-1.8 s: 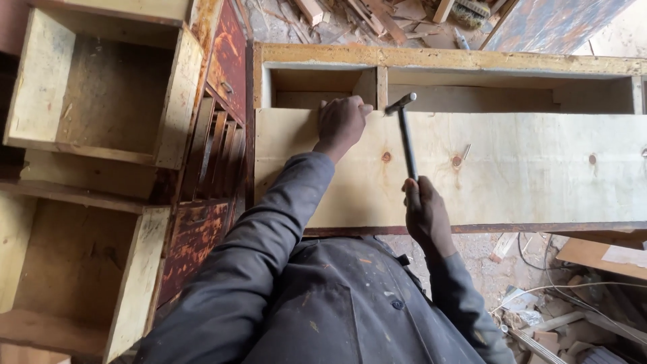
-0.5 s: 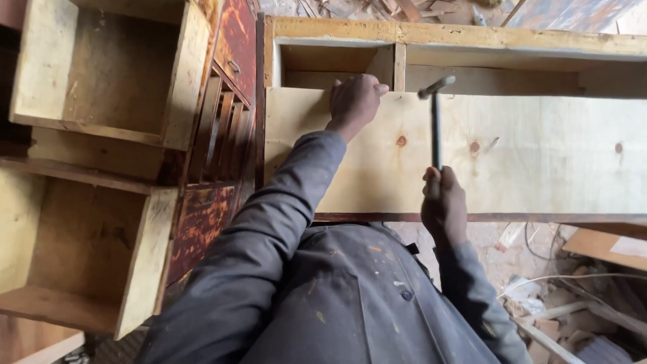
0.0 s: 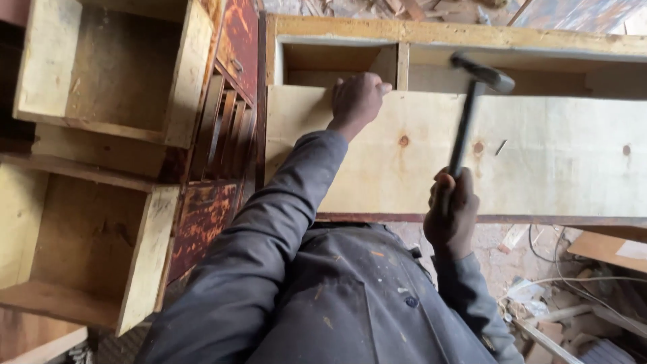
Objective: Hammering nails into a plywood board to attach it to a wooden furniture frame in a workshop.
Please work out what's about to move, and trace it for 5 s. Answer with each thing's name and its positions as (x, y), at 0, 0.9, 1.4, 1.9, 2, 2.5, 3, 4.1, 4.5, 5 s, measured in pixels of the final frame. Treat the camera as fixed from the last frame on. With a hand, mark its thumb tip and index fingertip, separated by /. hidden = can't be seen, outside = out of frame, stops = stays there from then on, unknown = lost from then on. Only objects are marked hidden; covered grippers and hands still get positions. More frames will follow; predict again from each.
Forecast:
hammer with dark handle: (463, 131) (469, 148) (454, 151) (458, 149) (459, 150) (458, 180) (436, 173) (448, 168) (452, 164) (503, 193)
small metal nail: hidden (287, 149) (286, 149) (345, 143) (357, 142) (411, 136) (413, 131) (402, 117) stops
left hand: (385, 81)/(383, 93) (302, 78)/(313, 75) (288, 148)/(279, 152) (353, 138)/(349, 139) (385, 135)/(383, 130) (410, 134)/(411, 132) (408, 134)/(408, 120) (392, 119)/(395, 112) stops
right hand: (445, 172)/(436, 182) (455, 187)/(445, 205) (441, 188)/(428, 199) (447, 186)/(431, 195) (447, 188)/(431, 196) (449, 216)/(433, 219) (438, 210)/(430, 216) (447, 208)/(434, 219) (447, 206)/(432, 221) (465, 229)/(445, 237)

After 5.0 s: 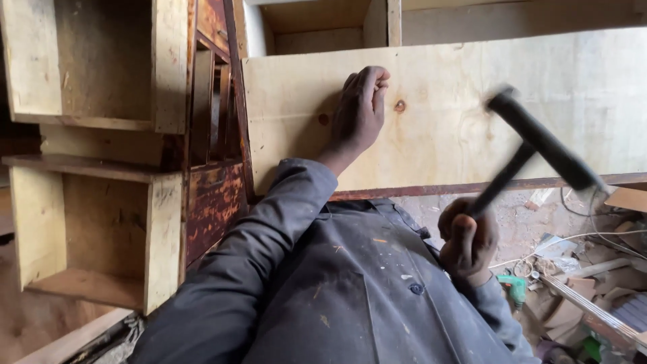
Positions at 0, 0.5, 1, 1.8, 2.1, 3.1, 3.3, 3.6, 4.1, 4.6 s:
hammer with dark handle: (511, 170) (450, 155) (438, 146) (283, 207) (244, 207) (230, 187) (231, 183) (231, 184) (309, 215) (378, 249)
left hand: (380, 91)/(387, 81) (390, 90)/(396, 79) (362, 151)/(374, 125) (114, 261)/(115, 256) (115, 250)/(118, 242) (118, 231)/(121, 227) (122, 229)/(121, 224) (137, 223)/(134, 217) (72, 214)/(65, 209) (241, 158)/(242, 162)
right hand: (463, 215)/(445, 221) (451, 200)/(448, 212) (446, 190)/(448, 200) (287, 232)/(288, 250) (256, 243)/(259, 260) (243, 236)/(248, 249) (244, 230)/(251, 246) (242, 229)/(251, 253) (297, 257)/(300, 266) (356, 295)/(355, 308)

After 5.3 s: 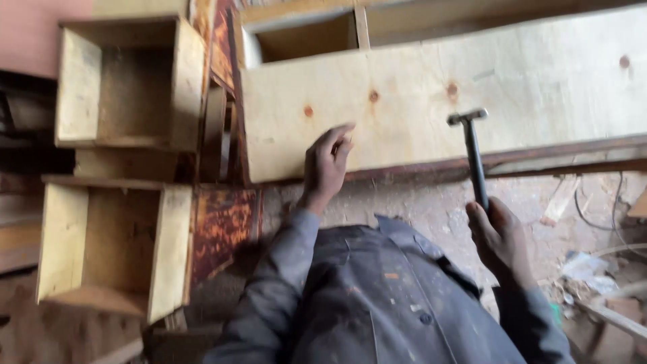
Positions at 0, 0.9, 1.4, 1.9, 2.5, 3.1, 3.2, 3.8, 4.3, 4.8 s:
hammer with dark handle: (475, 162) (409, 173) (401, 167) (414, 171) (411, 169) (441, 177) (400, 167) (455, 178) (430, 185) (432, 187)
left hand: (348, 135)/(349, 125) (377, 132)/(373, 126) (371, 136)/(364, 124) (372, 137)/(362, 123) (372, 138)/(365, 128) (350, 142)/(358, 130) (349, 143)/(357, 130) (346, 144)/(353, 130) (343, 147)/(352, 133) (288, 157)/(293, 148)
right hand: (470, 202)/(468, 217) (415, 215)/(404, 228) (406, 213)/(400, 226) (411, 216)/(404, 224) (415, 216)/(404, 220) (423, 220)/(412, 222) (409, 208)/(404, 218) (431, 219)/(415, 229) (411, 216)/(410, 221) (436, 226)/(429, 242)

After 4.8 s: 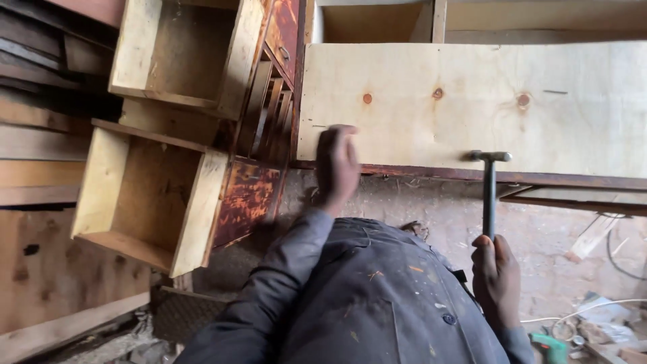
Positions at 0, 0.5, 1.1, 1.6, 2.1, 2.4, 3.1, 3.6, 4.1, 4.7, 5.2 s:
hammer with dark handle: (489, 198) (599, 231) outside outside outside outside outside outside outside outside outside
small metal nail: (318, 125) hidden hidden outside outside outside outside outside outside outside outside
left hand: (348, 142)/(355, 134) (335, 131)/(339, 133) (538, 143)/(549, 140) outside outside outside outside outside outside outside outside
right hand: (487, 238)/(474, 253) (584, 266)/(561, 278) outside outside outside outside outside outside outside outside outside

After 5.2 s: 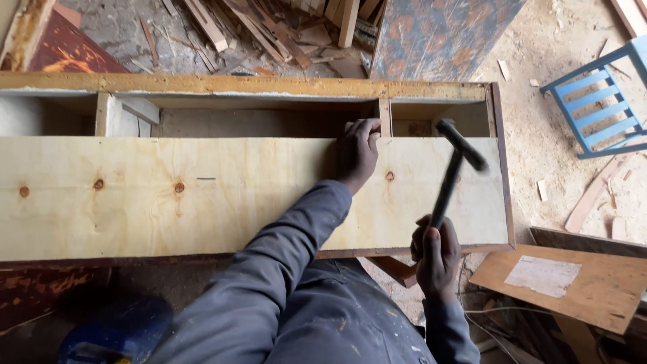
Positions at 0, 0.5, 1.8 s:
hammer with dark handle: (446, 190) (472, 188) (434, 172)
left hand: (378, 134)/(381, 124) (370, 135)/(375, 138) (358, 124)/(365, 117)
right hand: (433, 224)/(417, 221) (441, 226)/(423, 235) (413, 213)/(402, 237)

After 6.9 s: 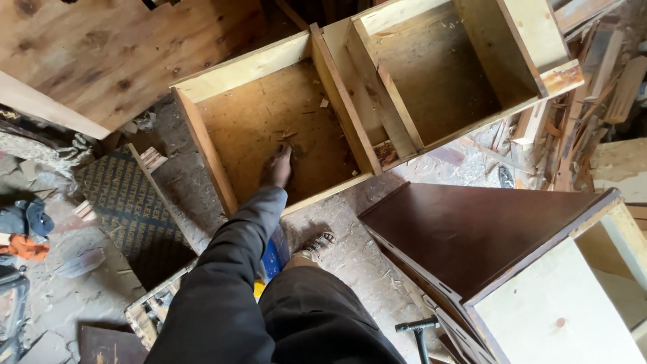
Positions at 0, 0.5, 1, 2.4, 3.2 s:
left hand: (283, 161)/(289, 145) (271, 148)/(274, 140) (269, 149)/(271, 148) outside outside

